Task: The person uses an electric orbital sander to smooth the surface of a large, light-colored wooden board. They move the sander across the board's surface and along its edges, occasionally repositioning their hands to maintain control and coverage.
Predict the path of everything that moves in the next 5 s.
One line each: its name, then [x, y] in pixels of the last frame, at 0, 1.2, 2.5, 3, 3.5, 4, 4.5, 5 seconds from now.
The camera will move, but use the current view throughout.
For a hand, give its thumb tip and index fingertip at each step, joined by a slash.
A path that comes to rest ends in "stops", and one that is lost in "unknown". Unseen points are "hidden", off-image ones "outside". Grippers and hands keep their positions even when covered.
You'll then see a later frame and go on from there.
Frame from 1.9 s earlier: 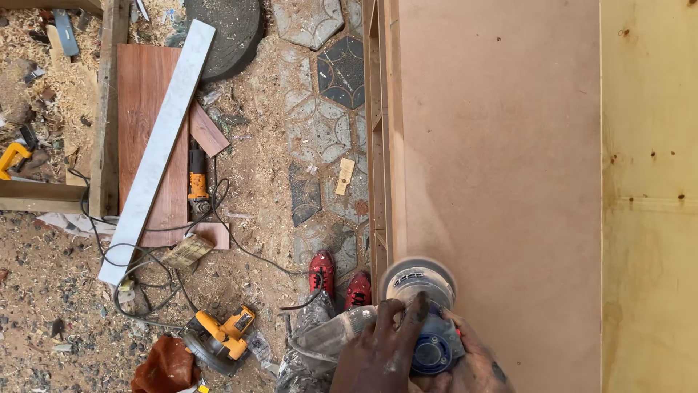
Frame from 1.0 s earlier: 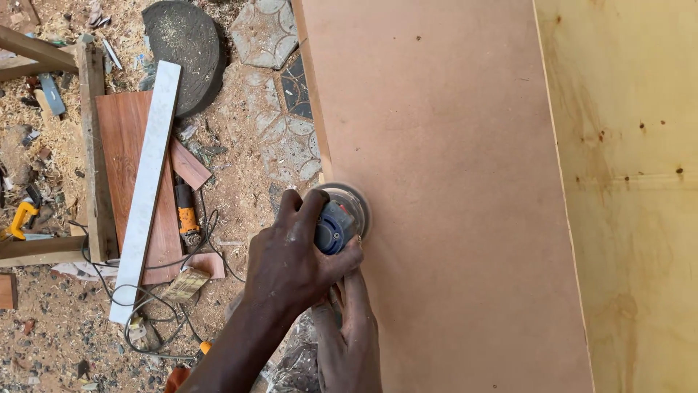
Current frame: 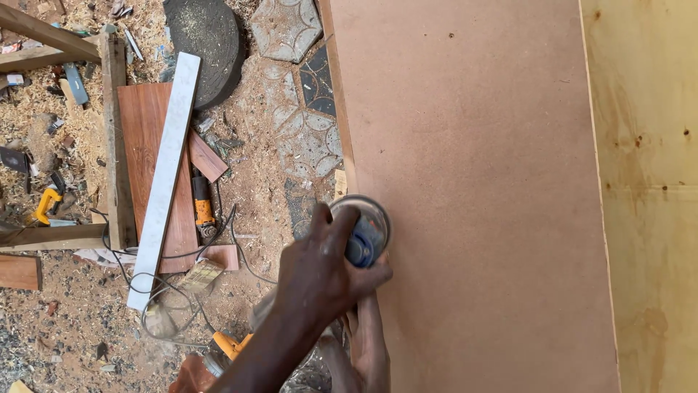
blue and gray orbital sander: [359, 234] [363, 186] [366, 252] [364, 268] [364, 246] [351, 228] [368, 202] hidden
left hand: [385, 263]/[358, 225] [389, 206]/[356, 177] [399, 290]/[370, 254] [394, 295]/[366, 261] [389, 272]/[360, 244] [378, 253]/[346, 228] [394, 222]/[356, 191] unknown

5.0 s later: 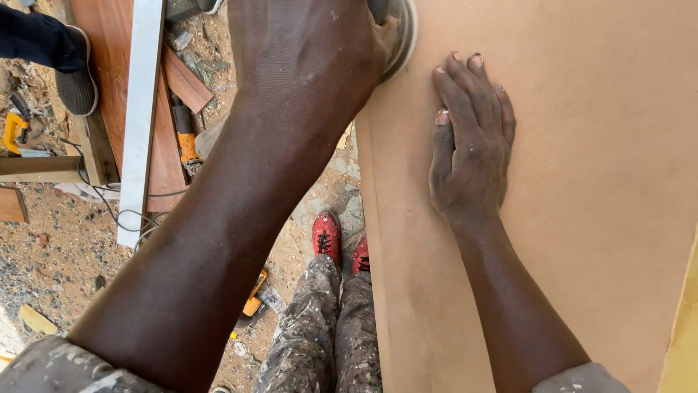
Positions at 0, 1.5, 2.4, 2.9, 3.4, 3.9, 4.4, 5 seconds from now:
blue and gray orbital sander: hidden [379, 353] [368, 264] [366, 246] [361, 210] [357, 168] [347, 99] outside
right hand: [449, 113]/[439, 72] [421, 200]/[405, 151] [421, 122]/[406, 77] [430, 119]/[409, 77] [431, 116]/[409, 76] [430, 120]/[407, 80] [432, 92]/[438, 30] outside

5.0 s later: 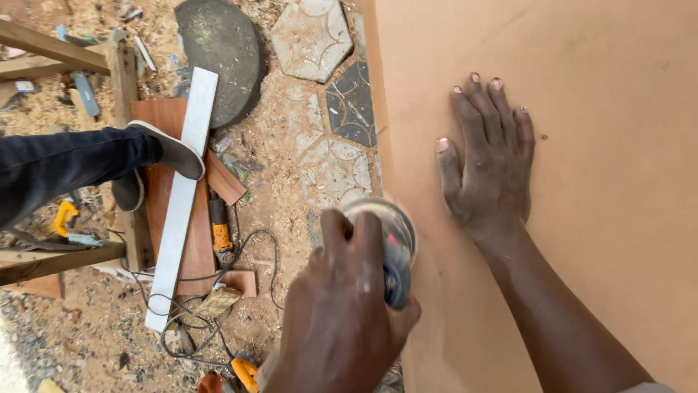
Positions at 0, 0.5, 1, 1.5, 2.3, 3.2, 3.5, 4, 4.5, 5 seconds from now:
blue and gray orbital sander: [381, 253] [385, 270] [379, 274] [386, 251] [386, 258] [372, 231] [381, 282] [388, 321] [386, 365] [391, 350]
left hand: [408, 301]/[377, 242] [417, 328]/[380, 272] [413, 332]/[384, 271] [419, 305]/[380, 250] [421, 312]/[378, 256] [412, 274]/[362, 237] [425, 340]/[385, 287] [387, 321]/[404, 325] [390, 377]/[392, 376] [398, 350]/[414, 351]
right hand: [448, 142]/[455, 93] [451, 125]/[455, 80] [451, 122]/[454, 80] [448, 123]/[455, 78] [450, 125]/[457, 82] [450, 125]/[455, 82] [449, 126]/[456, 82] [453, 123]/[449, 86] [406, 175]/[398, 121] [394, 221]/[430, 134]

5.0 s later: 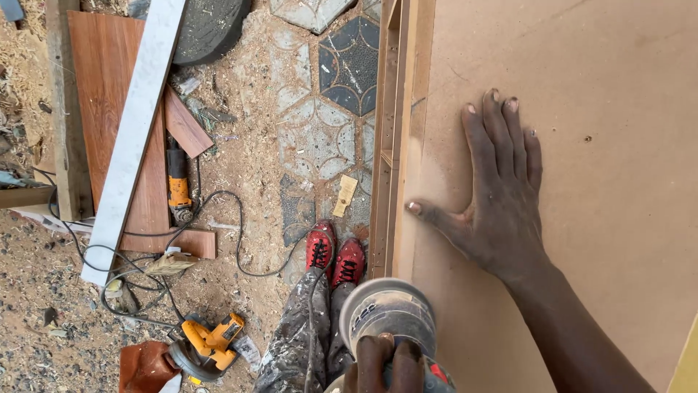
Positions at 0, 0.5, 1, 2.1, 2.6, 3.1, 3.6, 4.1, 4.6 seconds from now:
blue and gray orbital sander: [393, 344] [400, 326] [407, 259] [413, 195] [410, 191] [409, 161] [406, 187] [403, 171] [410, 158]
left hand: [401, 345]/[418, 347] [413, 336]/[417, 340] [463, 329]/[419, 264] [458, 265]/[413, 194] [459, 249]/[403, 187] [455, 226]/[407, 161] [451, 256]/[401, 186] [447, 230]/[398, 165] [453, 227]/[409, 154]
right hand: [410, 206]/[470, 113] [422, 115]/[470, 43] [454, 85]/[506, 18] [481, 25]/outside stops

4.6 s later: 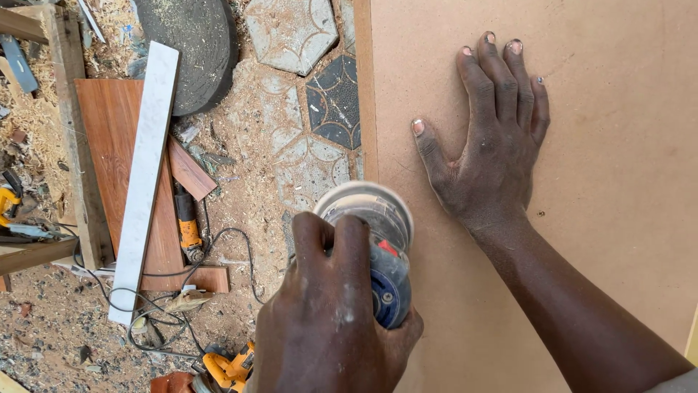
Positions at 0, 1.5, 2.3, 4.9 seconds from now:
blue and gray orbital sander: [369, 252] [361, 242] [355, 263] hidden
left hand: [413, 316]/[365, 253] [398, 301]/[353, 240] [391, 326]/[346, 263] unknown
right hand: [420, 124]/[464, 54] [421, 127]/[464, 57] [421, 127]/[464, 56] [390, 274]/[382, 213]

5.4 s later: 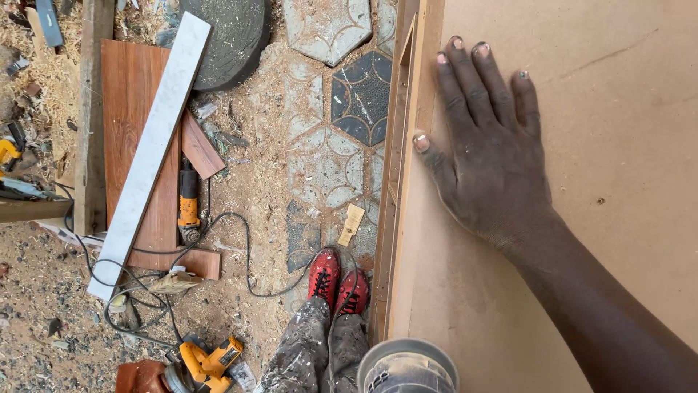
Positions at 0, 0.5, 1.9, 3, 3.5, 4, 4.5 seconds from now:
blue and gray orbital sander: hidden hidden [406, 167] [406, 147] [389, 146] [398, 154] [405, 126]
right hand: [420, 137]/[441, 63] [438, 53]/outside outside outside outside [478, 7]/outside [475, 9]/outside

